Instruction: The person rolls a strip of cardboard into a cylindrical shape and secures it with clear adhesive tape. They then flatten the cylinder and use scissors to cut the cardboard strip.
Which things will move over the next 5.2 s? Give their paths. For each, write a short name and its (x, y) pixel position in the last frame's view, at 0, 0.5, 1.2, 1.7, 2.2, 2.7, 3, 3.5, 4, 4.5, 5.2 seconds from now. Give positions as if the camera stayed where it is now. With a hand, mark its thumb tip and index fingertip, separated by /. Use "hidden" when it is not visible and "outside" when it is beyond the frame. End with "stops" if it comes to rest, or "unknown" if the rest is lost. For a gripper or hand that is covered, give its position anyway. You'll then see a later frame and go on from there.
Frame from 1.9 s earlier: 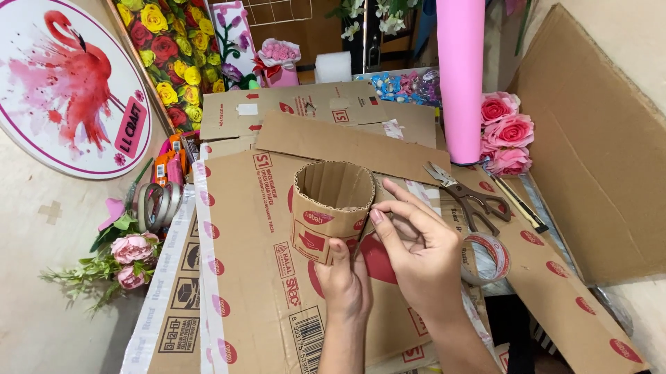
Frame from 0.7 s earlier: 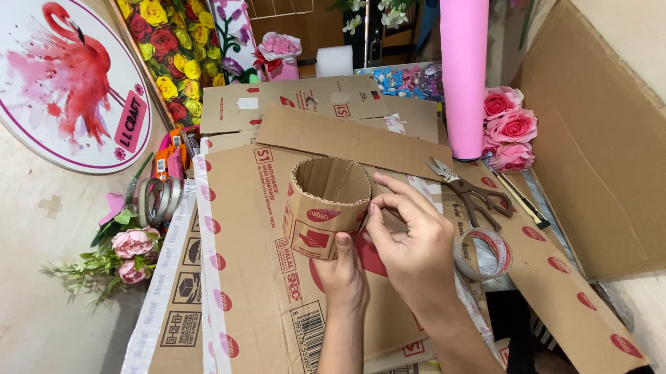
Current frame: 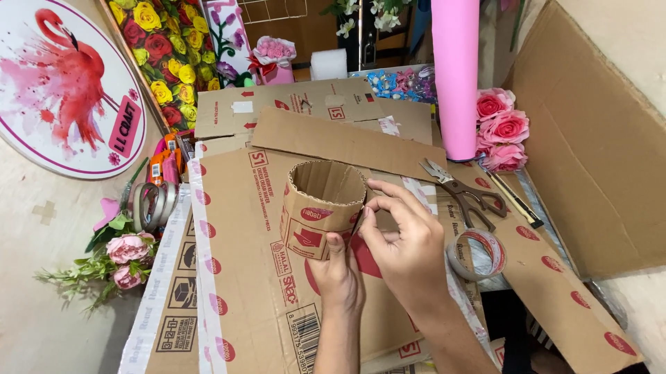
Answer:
left hand: (332, 235)/(318, 205) (326, 236)/(316, 204) (331, 235)/(315, 206) (328, 235)/(313, 205) (340, 238)/(320, 208) (335, 232)/(316, 204) (332, 229)/(325, 208) (331, 228)/(319, 206) (333, 228)/(323, 207) (326, 223)/(324, 205) (322, 221)/(321, 211)
right hand: (370, 212)/(365, 211) (365, 211)/(362, 210) (369, 213)/(366, 215) (367, 210)/(362, 210) (377, 213)/(372, 218) (383, 220)/(376, 224) (382, 219)/(377, 226) (381, 218)/(374, 223) (377, 216)/(372, 222) (375, 223)/(371, 226) (370, 221)/(367, 222)

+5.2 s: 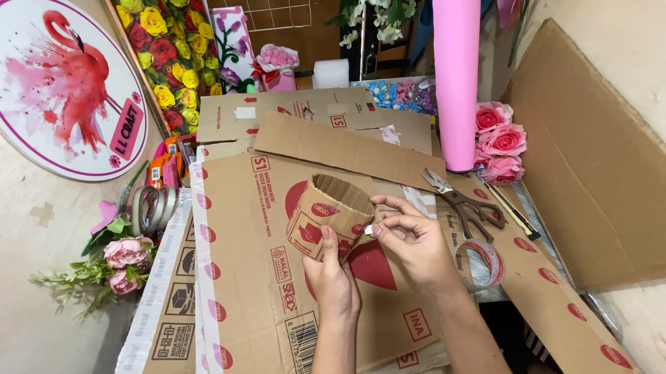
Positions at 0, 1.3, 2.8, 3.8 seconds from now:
cardboard strip with red printed symbols: (331, 219) (378, 233) (419, 225) (427, 235)
small white piece of tape: (368, 230) (431, 186) (411, 145) (407, 161)
left hand: (325, 229)/(323, 219) (350, 229)/(356, 210) (433, 261)/(414, 225) (419, 244)/(413, 246)
right hand: (373, 230)/(370, 231) (438, 192)/(431, 194) (416, 143)/(418, 158) (411, 157)/(413, 170)

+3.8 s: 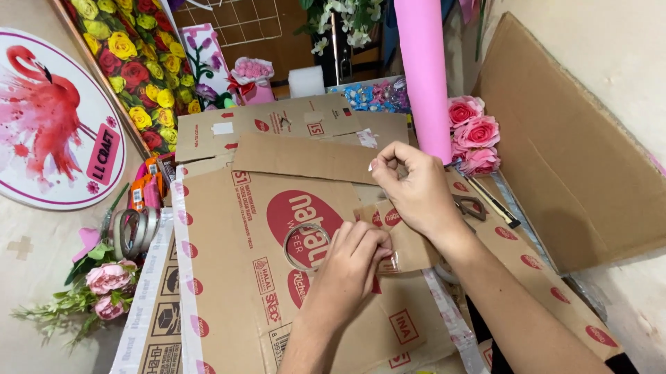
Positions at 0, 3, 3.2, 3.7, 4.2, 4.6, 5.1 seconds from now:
cardboard strip with red printed symbols: (395, 238) (395, 240) (404, 239) (365, 250) (349, 229) (369, 207) (374, 230)
small white piece of tape: (371, 166) (390, 170) (398, 168) hidden hidden hidden (484, 170)
left hand: (388, 247)/(384, 249) (415, 344)/(374, 244) (405, 267)/(387, 200) (247, 234)/(292, 200) (272, 237)/(258, 221) (305, 245)/(304, 209) (360, 267)/(349, 221)
right hand: (375, 162)/(378, 175) (395, 165)/(390, 173) (406, 164)/(403, 175) (482, 174)/(487, 187) (501, 183)/(490, 190) (510, 184)/(503, 187) (491, 175)/(485, 178)

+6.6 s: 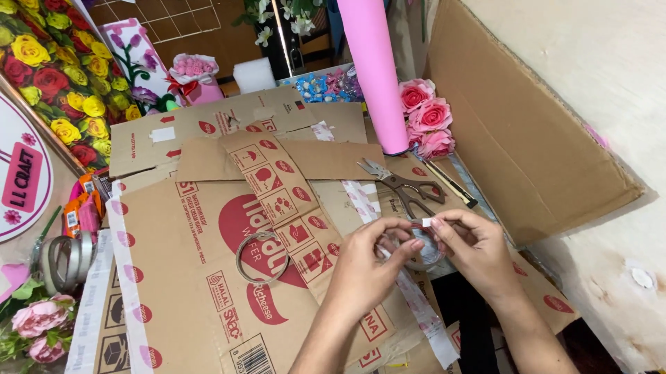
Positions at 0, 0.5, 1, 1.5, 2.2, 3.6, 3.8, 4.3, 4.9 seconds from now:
cardboard strip with red printed symbols: (293, 229) (293, 229) (293, 229) (293, 229) (293, 229) (298, 216) (301, 212) (303, 206) (301, 204)
small white piece of tape: (427, 222) (436, 225) (437, 214) hidden hidden (408, 182) stops
left hand: (418, 241)/(412, 229) (432, 224)/(434, 223) (431, 208)/(436, 209) (420, 166)/(421, 165) (410, 170)/(409, 169) (304, 315)/(314, 301) (301, 307)/(311, 303) (295, 307)/(309, 294) (310, 293)/(316, 293)
right hand: (434, 223)/(429, 224) (444, 224)/(439, 224) (445, 213)/(440, 212) (459, 199)/(447, 199) (432, 205)/(428, 207) (344, 303)/(332, 297) (340, 297)/(331, 294) (322, 299)/(320, 291) (324, 292)/(317, 288)

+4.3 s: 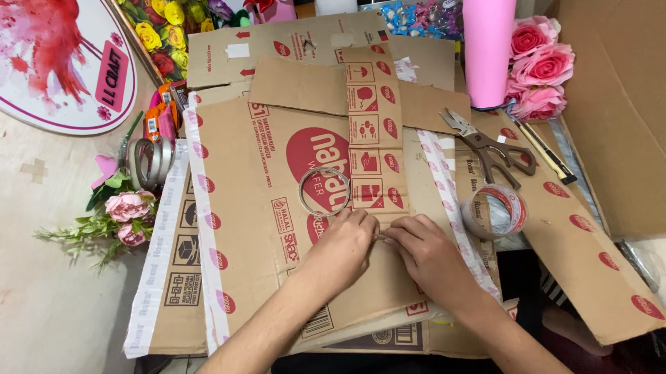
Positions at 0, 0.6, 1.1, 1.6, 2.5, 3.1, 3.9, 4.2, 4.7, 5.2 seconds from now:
cardboard strip with red printed symbols: (375, 148) (375, 144) (374, 145) (374, 142) (363, 136) (366, 157) (369, 158) (369, 154) stops
left hand: (354, 244)/(370, 234) (374, 233)/(380, 234) (370, 230)/(380, 232) (380, 238)/(387, 227) (394, 186)/(400, 183) (375, 247)/(383, 245) (369, 253)/(377, 234) (370, 248)/(375, 231) (375, 242)/(372, 230) (372, 232)/(370, 232)
right hand: (387, 241)/(385, 233) (391, 235)/(385, 229) (411, 233)/(402, 230) (408, 229)/(399, 228) (419, 207)/(434, 171) (401, 253)/(390, 239) (396, 252)/(392, 234) (393, 256)/(395, 240) (401, 244)/(393, 232) (391, 240)/(391, 230)

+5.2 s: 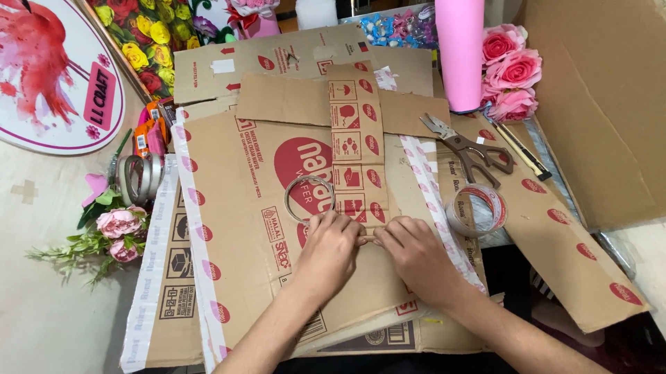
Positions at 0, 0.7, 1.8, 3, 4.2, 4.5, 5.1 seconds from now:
cardboard strip with red printed symbols: (358, 159) (355, 154) (347, 144) (345, 136) stops
left hand: (360, 237)/(358, 237) (359, 230)/(358, 233) (353, 220)/(353, 216) (352, 212)/(352, 209) (346, 202)/(348, 198) (349, 198)/(345, 197) (339, 197)/(346, 190)
right hand: (378, 243)/(377, 233) (379, 233)/(379, 237) (375, 216)/(372, 212) (370, 211)/(367, 209) (367, 200)/(364, 196) (362, 200)/(361, 192) (360, 195)/(359, 189)

